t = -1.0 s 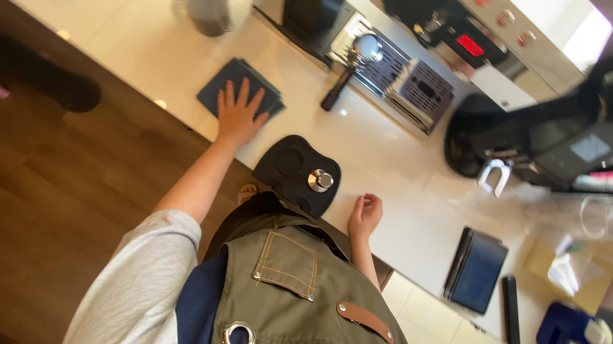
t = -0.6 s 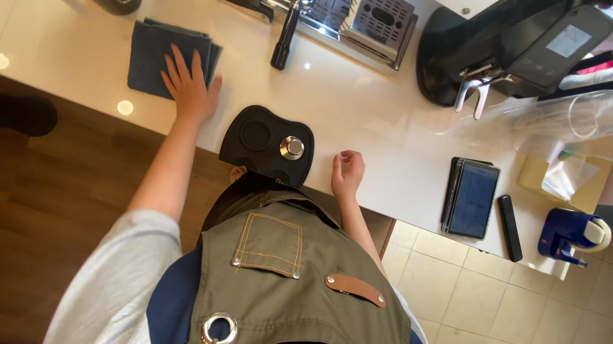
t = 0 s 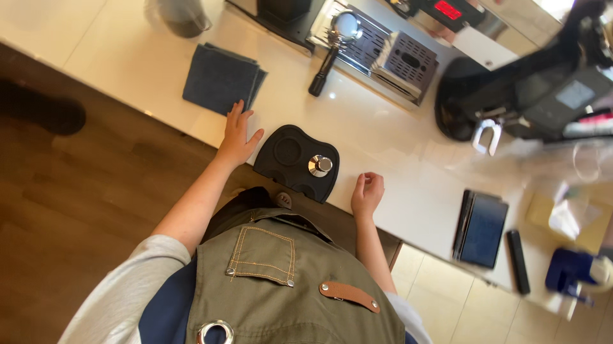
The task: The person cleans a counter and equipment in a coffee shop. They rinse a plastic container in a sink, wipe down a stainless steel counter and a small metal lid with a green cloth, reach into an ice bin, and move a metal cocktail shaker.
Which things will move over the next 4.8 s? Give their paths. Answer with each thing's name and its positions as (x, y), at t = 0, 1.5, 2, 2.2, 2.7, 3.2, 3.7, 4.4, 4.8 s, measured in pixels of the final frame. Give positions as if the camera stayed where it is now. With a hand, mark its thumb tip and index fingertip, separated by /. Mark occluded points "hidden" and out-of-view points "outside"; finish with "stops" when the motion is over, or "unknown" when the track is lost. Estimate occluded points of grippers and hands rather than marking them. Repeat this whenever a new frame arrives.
left hand: (263, 130)/(253, 112) outside outside outside outside outside outside outside outside
right hand: (363, 174)/(364, 175) outside outside outside outside outside outside outside outside

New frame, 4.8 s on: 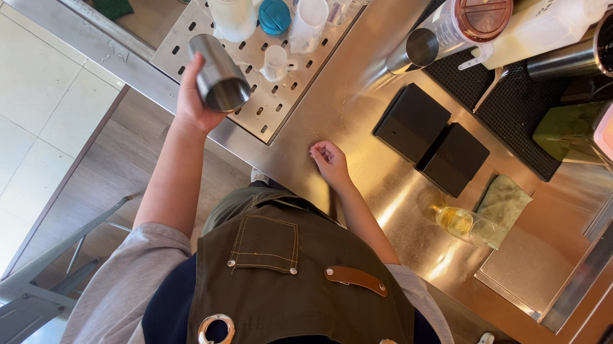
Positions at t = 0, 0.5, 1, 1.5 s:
metal cocktail shaker: (218, 74) (240, 82) (233, 81) (238, 76)
small clear plastic measuring cup: (275, 63) (275, 63) (272, 63) (303, 96)
left hand: (200, 56)/(223, 59) (246, 95)/(228, 61) (251, 95)/(216, 62) (246, 86)/(231, 84)
right hand: (312, 149)/(311, 150) (306, 130)/(309, 123) (276, 79)/(267, 47) (326, 82)/(324, 80)

